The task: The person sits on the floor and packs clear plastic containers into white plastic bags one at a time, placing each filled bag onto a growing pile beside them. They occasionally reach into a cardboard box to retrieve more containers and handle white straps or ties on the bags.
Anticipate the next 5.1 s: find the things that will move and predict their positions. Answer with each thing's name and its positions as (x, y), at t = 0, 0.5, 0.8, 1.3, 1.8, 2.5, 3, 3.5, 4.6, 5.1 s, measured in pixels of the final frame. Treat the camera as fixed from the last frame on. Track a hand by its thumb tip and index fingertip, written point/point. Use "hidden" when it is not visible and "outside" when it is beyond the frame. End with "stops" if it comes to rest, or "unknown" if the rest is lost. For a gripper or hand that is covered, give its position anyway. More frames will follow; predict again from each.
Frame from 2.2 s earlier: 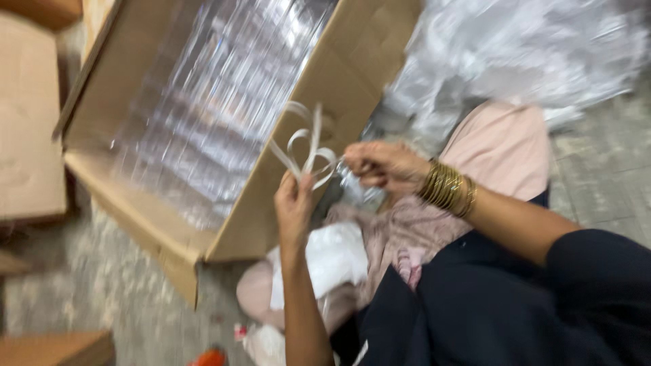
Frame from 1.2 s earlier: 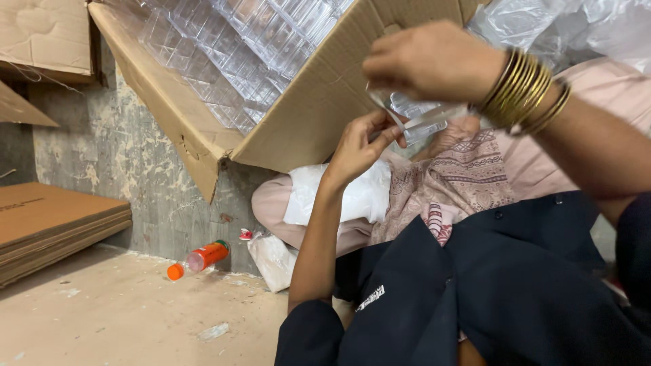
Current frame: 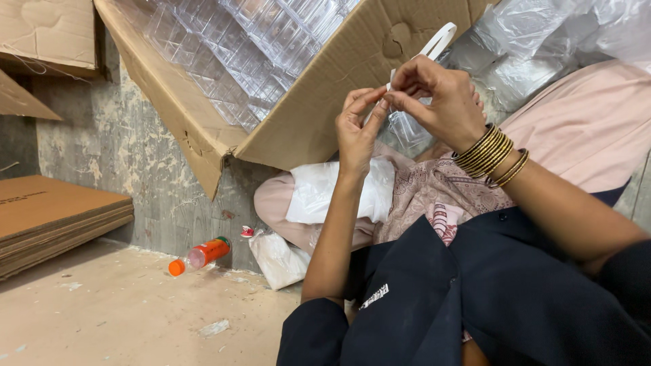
white plastic strap: (415, 63) (406, 61) (410, 62) (405, 68) (404, 74) (386, 101) (422, 119) (442, 107) (266, 137) (214, 252)
left hand: (385, 104)/(386, 90) (387, 103)/(385, 81) (389, 102)/(386, 81) (389, 103)/(378, 73) (389, 99)/(386, 84) (366, 92)/(370, 88) (398, 113)/(399, 115) (407, 119)/(407, 115) (285, 146)/(296, 157) (238, 251)/(237, 254)
right hand: (392, 95)/(397, 85) (401, 75)/(407, 62) (398, 82)/(396, 73) (389, 102)/(394, 92) (394, 92)/(410, 71) (380, 115)/(385, 99) (400, 105)/(402, 99) (422, 81)/(415, 91) (391, 172)/(380, 175) (427, 191)/(424, 198)

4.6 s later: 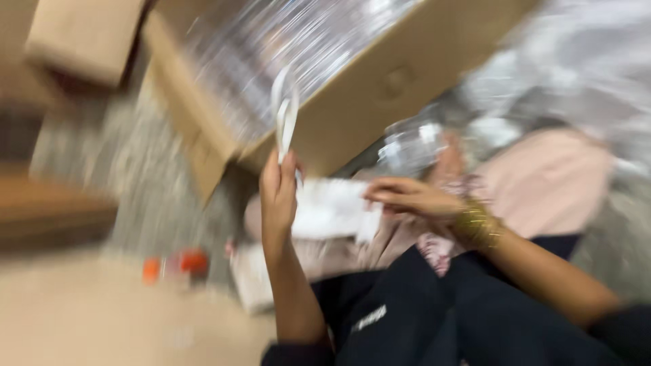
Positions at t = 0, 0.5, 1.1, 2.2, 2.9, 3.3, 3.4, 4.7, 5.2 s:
white plastic strap: (285, 117) (195, 259) (210, 288) stops
bundle of white plastic bags: (334, 208) (334, 208) (321, 211) (326, 201) (334, 179) (342, 212) (346, 213) (340, 201) (344, 197)
left hand: (288, 156)/(297, 169) (215, 272)/(213, 276) (197, 257)/(198, 258) (282, 212)/(290, 214) (275, 219)/(284, 217) (276, 194)/(332, 197) (286, 193)/(338, 194) (312, 195)/(326, 179) (293, 204)/(263, 176)
right hand: (382, 196)/(371, 200) (414, 222)/(411, 230) (363, 232)/(355, 211) (338, 205)/(335, 209) (354, 188)/(348, 190) (367, 239)/(339, 238) (368, 244)/(342, 241) (354, 206)/(366, 156) (372, 196)/(363, 200)

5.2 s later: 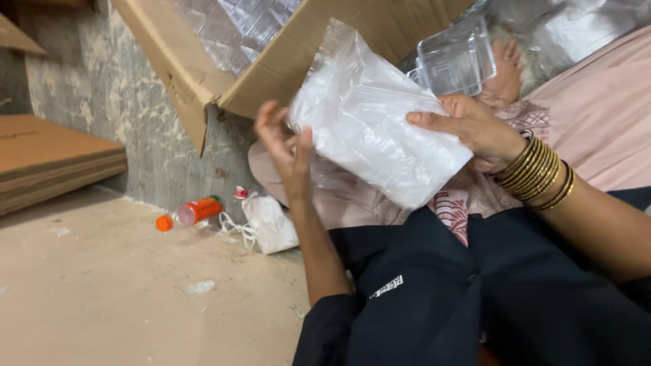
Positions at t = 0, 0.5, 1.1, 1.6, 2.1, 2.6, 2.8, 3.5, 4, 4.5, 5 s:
bundle of white plastic bags: (378, 122) (378, 104) (379, 125) (385, 129) (394, 136) (382, 133) (375, 134) (386, 139) (398, 138) (399, 139) (404, 160)
thin translucent plastic bag: hidden hidden hidden hidden hidden (438, 120) (453, 105) (427, 119) (436, 115) (432, 112) (480, 119)
left hand: (316, 137)/(276, 100) (403, 151)/(409, 101) (364, 109)/(367, 98) (375, 98)/(376, 94) (378, 89)/(388, 89) (353, 84)/(364, 91) (362, 87)/(356, 98) (416, 104)/(413, 97) (422, 104)/(408, 103) (420, 97)/(408, 99) (433, 137)/(436, 120)
right hand: (417, 120)/(403, 124) (426, 107)/(408, 104) (397, 132)/(411, 67) (405, 127)/(410, 93) (427, 107)/(434, 93) (436, 107)/(441, 95) (476, 75)/(472, 87) (425, 131)/(432, 68) (439, 107)/(446, 96) (442, 98)/(440, 88) (510, 83)/(505, 72)

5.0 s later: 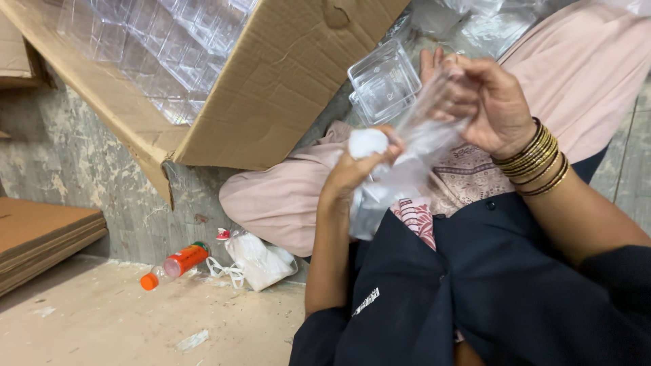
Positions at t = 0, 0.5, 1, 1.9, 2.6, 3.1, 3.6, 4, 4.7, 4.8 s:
bundle of white plastic bags: (371, 173) (332, 114) (343, 115) (364, 121) (367, 137) (383, 124) (383, 121) (390, 140) (389, 144) (389, 146)
clear plastic container: (384, 76) (380, 74) (373, 94) hidden hidden hidden hidden hidden hidden hidden
thin translucent plastic bag: (429, 122) (388, 100) (372, 112) hidden hidden hidden hidden hidden hidden hidden
thin translucent plastic bag: hidden hidden hidden hidden (403, 69) (395, 53) hidden hidden hidden hidden
left hand: (392, 146)/(392, 130) (372, 68)/(340, 39) (352, 77)/(352, 68) (344, 103)/(348, 77) (338, 101)/(357, 78) (352, 101)/(361, 84) (376, 108)/(368, 89) (377, 102)/(374, 99) stops
right hand: (445, 86)/(439, 77) (409, 72)/(401, 64) (406, 75)/(389, 59) outside (402, 68)/(410, 37) (408, 65)/(414, 61) (397, 82)/(403, 88) (396, 96)/(399, 89) (405, 102)/(403, 96) (403, 103)/(400, 96)

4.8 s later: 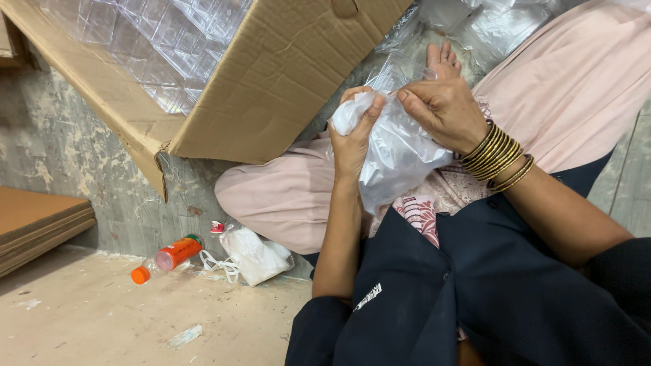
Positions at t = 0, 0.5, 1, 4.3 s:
bundle of white plastic bags: (389, 144) (387, 153) (371, 117) (202, 124)
clear plastic container: (387, 77) (387, 77) (409, 56) hidden
thin translucent plastic bag: hidden (405, 133) (406, 93) hidden
left hand: (379, 100)/(375, 96) (380, 120)/(383, 124) (381, 103)/(377, 75) (171, 97)/(171, 83)
right hand: (404, 101)/(401, 94) (406, 98)/(404, 96) (429, 88)/(423, 57) outside

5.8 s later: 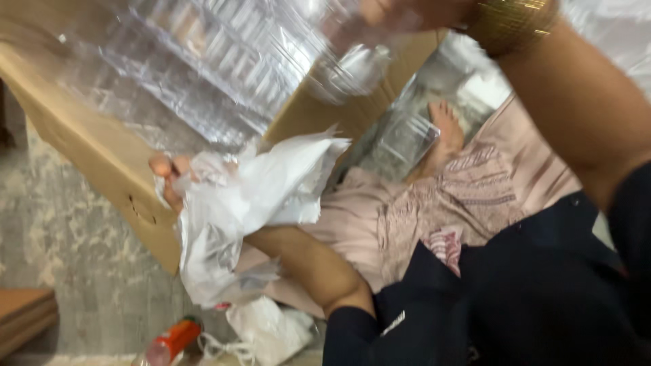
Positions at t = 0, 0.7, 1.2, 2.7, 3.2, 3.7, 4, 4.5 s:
bundle of white plastic bags: (249, 203) (246, 216) (241, 235) (362, 188) (413, 164) (462, 182) (462, 178) (465, 209)
clear plastic container: (354, 61) (424, 132) stops
clear plastic container: hidden hidden hidden (442, 106) (453, 92) (484, 94) stops
left hand: (172, 179)/(188, 189) (189, 184)/(197, 189) (176, 211)/(181, 207) (337, 134)/(339, 135) (383, 152)/(390, 138) (451, 145)/(449, 139) (449, 143)/(441, 132) (470, 176)/(471, 165)
right hand: (385, 48)/(349, 24) (402, 80)/(390, 40) unknown

